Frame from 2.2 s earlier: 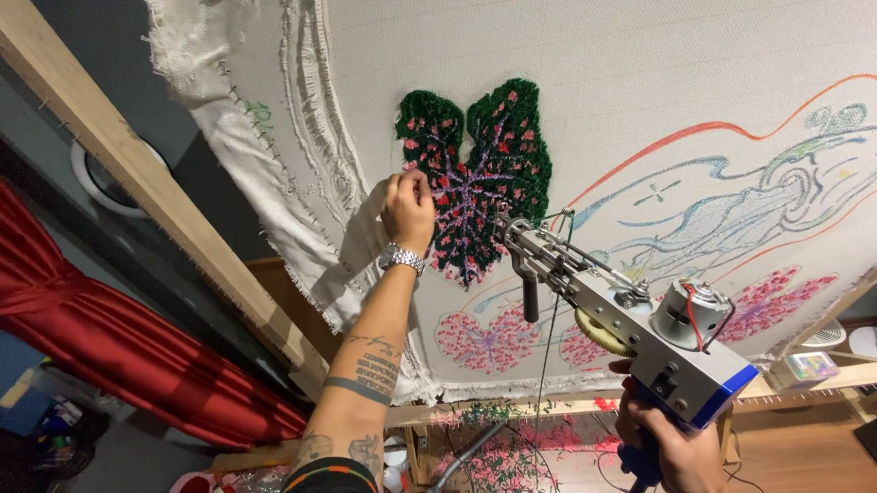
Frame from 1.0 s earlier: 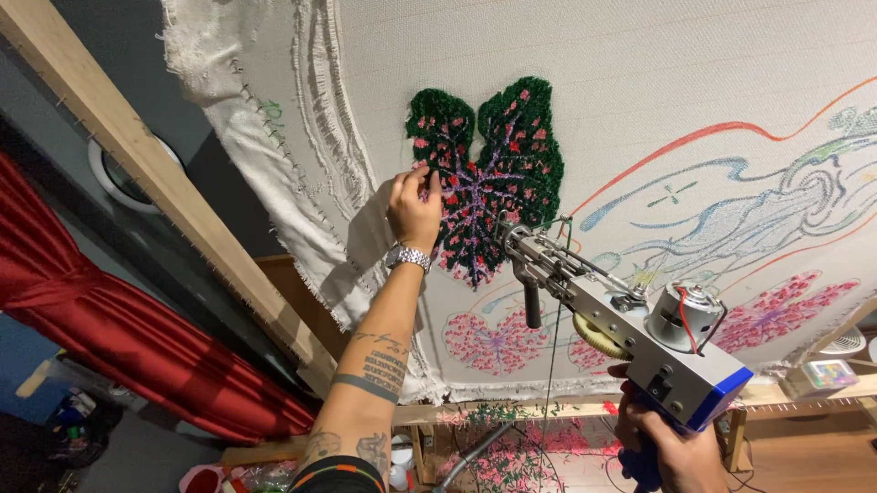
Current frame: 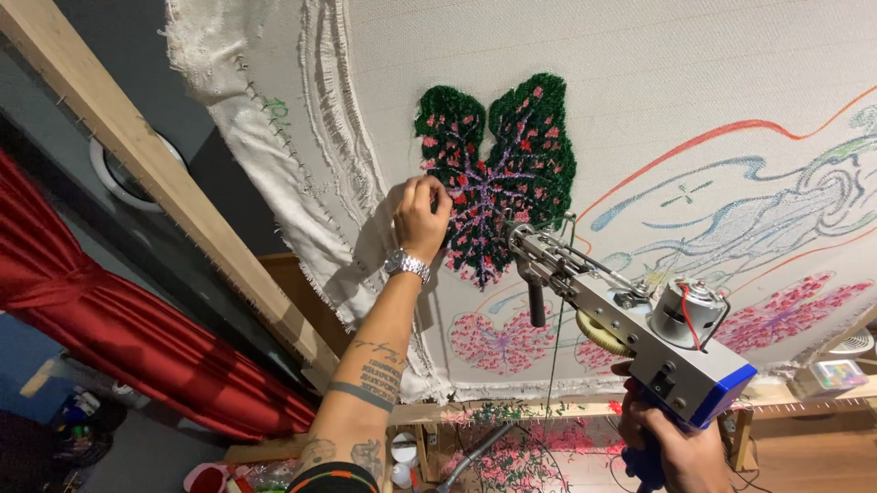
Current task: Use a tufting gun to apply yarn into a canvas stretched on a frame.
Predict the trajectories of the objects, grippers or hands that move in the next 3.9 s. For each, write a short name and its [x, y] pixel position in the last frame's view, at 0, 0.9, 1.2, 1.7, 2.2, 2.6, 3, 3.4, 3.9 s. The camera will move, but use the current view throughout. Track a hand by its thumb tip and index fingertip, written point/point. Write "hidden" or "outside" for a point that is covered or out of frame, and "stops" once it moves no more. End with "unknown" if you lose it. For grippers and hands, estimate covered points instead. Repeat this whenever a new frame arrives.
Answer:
silver and blue tufting gun: [639, 329] [640, 326] [635, 330] [650, 335] [651, 335] [642, 336] [657, 316] [648, 320] [637, 344]
left hand: [440, 187]/[437, 186] [448, 199]/[446, 201] [457, 171]/[447, 165] [448, 173]/[443, 172] [442, 176]/[438, 174] [448, 174]/[445, 176] [490, 267]/[498, 257] [542, 313]/[535, 314] [534, 343]/[535, 348]
right hand: [638, 410]/[626, 377] [637, 409]/[627, 375] [634, 413]/[623, 377] [650, 419]/[636, 383] [647, 419]/[637, 387] [641, 420]/[629, 386] [679, 400]/[661, 375] [696, 403]/[684, 393] [684, 425]/[657, 406]

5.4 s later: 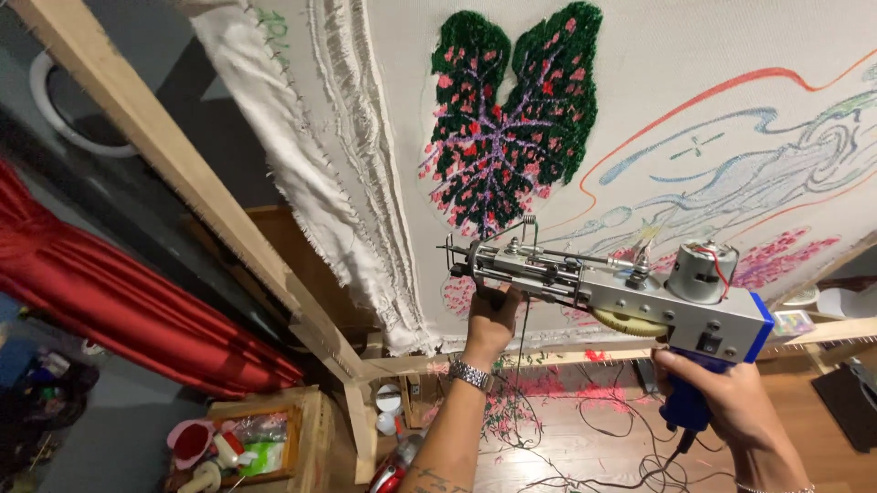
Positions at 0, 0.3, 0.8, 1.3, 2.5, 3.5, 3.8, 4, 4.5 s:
silver and blue tufting gun: [630, 297] [625, 280] [627, 273] [639, 227] [646, 171] [616, 184] [600, 186] [595, 190] [604, 194]
left hand: [520, 289]/[520, 300] [515, 275]/[520, 290] [518, 262]/[535, 271] [520, 193]/[526, 195] [524, 137]/[438, 54] [507, 165]/[423, 85] [498, 167]/[415, 95] [494, 175]/[414, 109] [503, 171]/[507, 171]
right hand: [663, 354]/[666, 355] [680, 355]/[669, 338] [664, 339]/[649, 336] [655, 296]/[653, 294] [637, 246]/[638, 238] [625, 256]/[620, 247] [615, 262]/[614, 249] [611, 268]/[613, 251] [606, 264]/[604, 248]

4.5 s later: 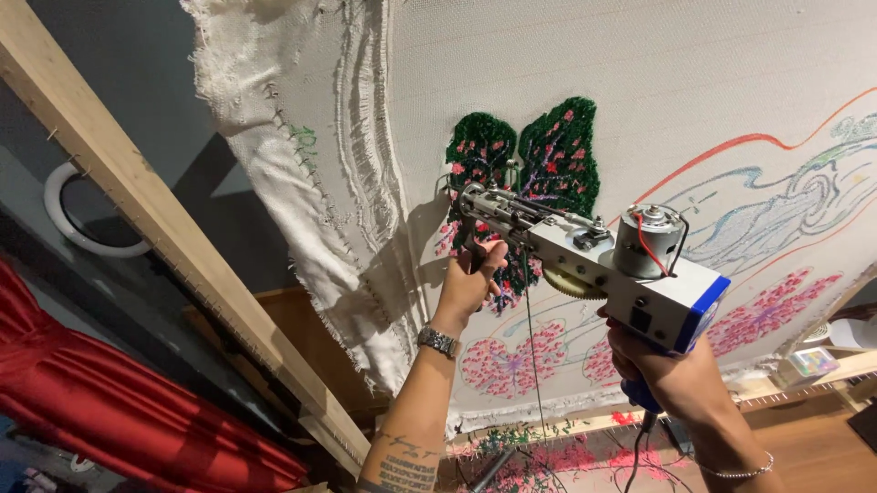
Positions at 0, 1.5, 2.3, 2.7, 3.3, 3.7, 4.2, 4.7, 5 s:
silver and blue tufting gun: [598, 266] [542, 264] [528, 269] [555, 267] [620, 264] [597, 267] [543, 261] [533, 260] [551, 258]
left hand: [499, 246]/[502, 244] [477, 242]/[476, 254] [468, 235]/[460, 228] [484, 239]/[475, 232] [538, 265]/[541, 271] [525, 268]/[526, 270] [494, 253]/[497, 250] [489, 241]/[484, 244] [495, 241]/[489, 248]
right hand: [611, 337]/[606, 320] [554, 327]/[558, 322] [537, 328]/[535, 319] [562, 326]/[565, 320] [640, 351]/[626, 323] [608, 335]/[599, 321] [556, 324]/[556, 314] [550, 320]/[548, 306] [558, 320]/[557, 307]

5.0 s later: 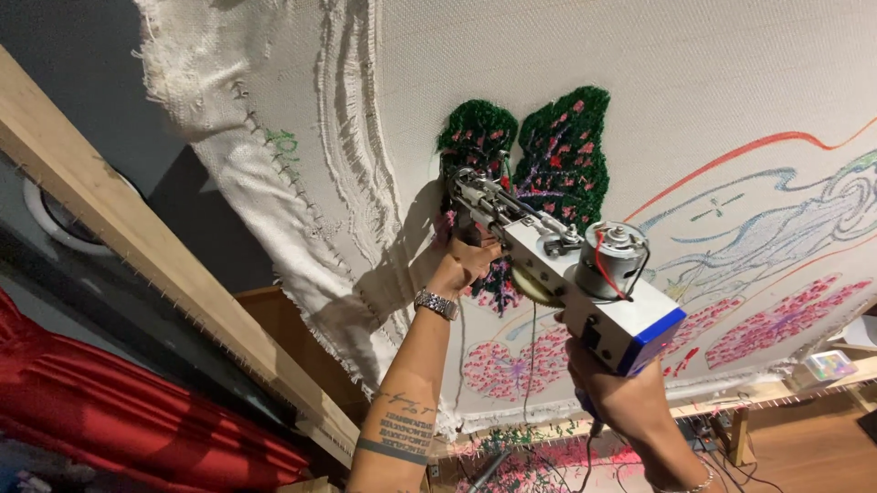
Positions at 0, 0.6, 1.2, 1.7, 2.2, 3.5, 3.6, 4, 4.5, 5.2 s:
silver and blue tufting gun: [565, 271] [641, 281] [615, 283] [572, 264] [584, 258] [607, 268] [595, 264] [569, 265] [605, 268] [708, 304]
left hand: [504, 248]/[498, 254] [546, 277]/[549, 269] [543, 282]/[541, 283] [514, 247]/[513, 263] [514, 240]/[518, 231] [546, 272]/[539, 269] [539, 262]/[530, 259] [522, 249]/[515, 262] [527, 253]/[531, 243] [559, 285]/[545, 267]
right hand: [570, 347]/[570, 331] [659, 380]/[643, 348] [636, 371]/[630, 348] [587, 343]/[578, 325] [592, 332]/[587, 316] [628, 350]/[619, 330] [623, 346]/[613, 325] [602, 341]/[600, 310] [628, 342]/[632, 332] [730, 398]/[705, 363]

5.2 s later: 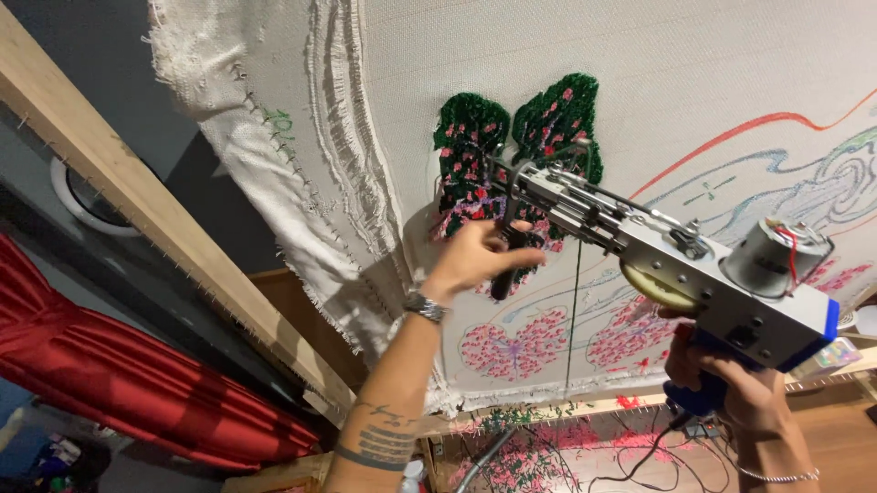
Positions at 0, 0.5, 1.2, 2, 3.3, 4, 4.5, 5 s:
silver and blue tufting gun: [678, 270] [704, 291] [689, 301] [680, 298] [592, 372] [629, 383] [643, 377] [646, 378]
left hand: [537, 253]/[527, 239] [445, 175]/[435, 163] [442, 174]/[435, 167] [448, 180]/[435, 165] [494, 375]/[493, 372] [508, 391]/[511, 387] [531, 384]/[520, 372] [535, 381]/[533, 375]
right hand: [700, 360]/[679, 329] [720, 384]/[700, 347] [709, 385]/[684, 344] [703, 381]/[689, 350] [662, 459]/[658, 458] [677, 450]/[675, 456] [697, 442]/[678, 437] [695, 439]/[668, 432]

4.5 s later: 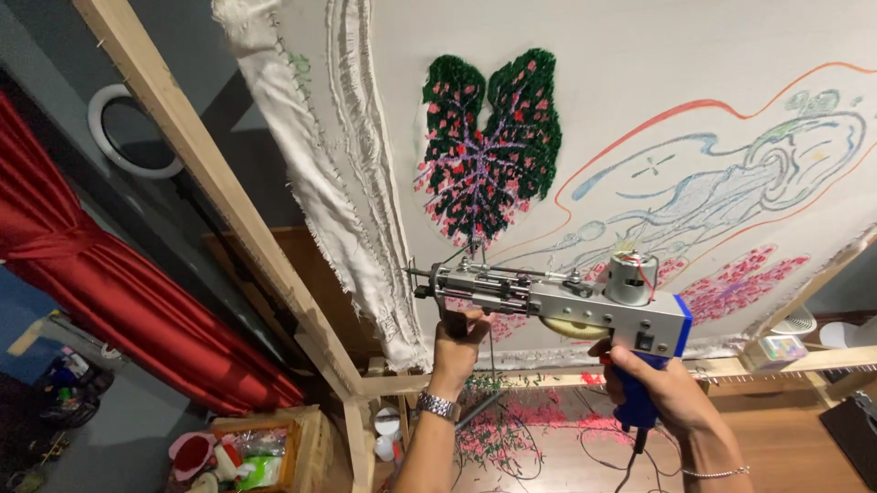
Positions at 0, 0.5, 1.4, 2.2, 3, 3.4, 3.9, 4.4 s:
silver and blue tufting gun: [582, 310] [583, 306] [570, 198] [547, 195] [504, 196] [505, 195] [510, 191] [517, 181]
left hand: [492, 318]/[485, 313] [494, 312]/[495, 312] [475, 207]/[481, 208] [470, 199]/[476, 203] [463, 180]/[466, 184] [458, 174]/[465, 173] [459, 168]/[464, 167] [456, 155]/[461, 153]
right hand: [616, 351]/[605, 356] [612, 347]/[597, 350] [563, 253]/[564, 250] [540, 241]/[543, 239] [501, 236]/[505, 232] [499, 233]/[504, 230] [499, 225]/[505, 217] [505, 222]/[509, 226]

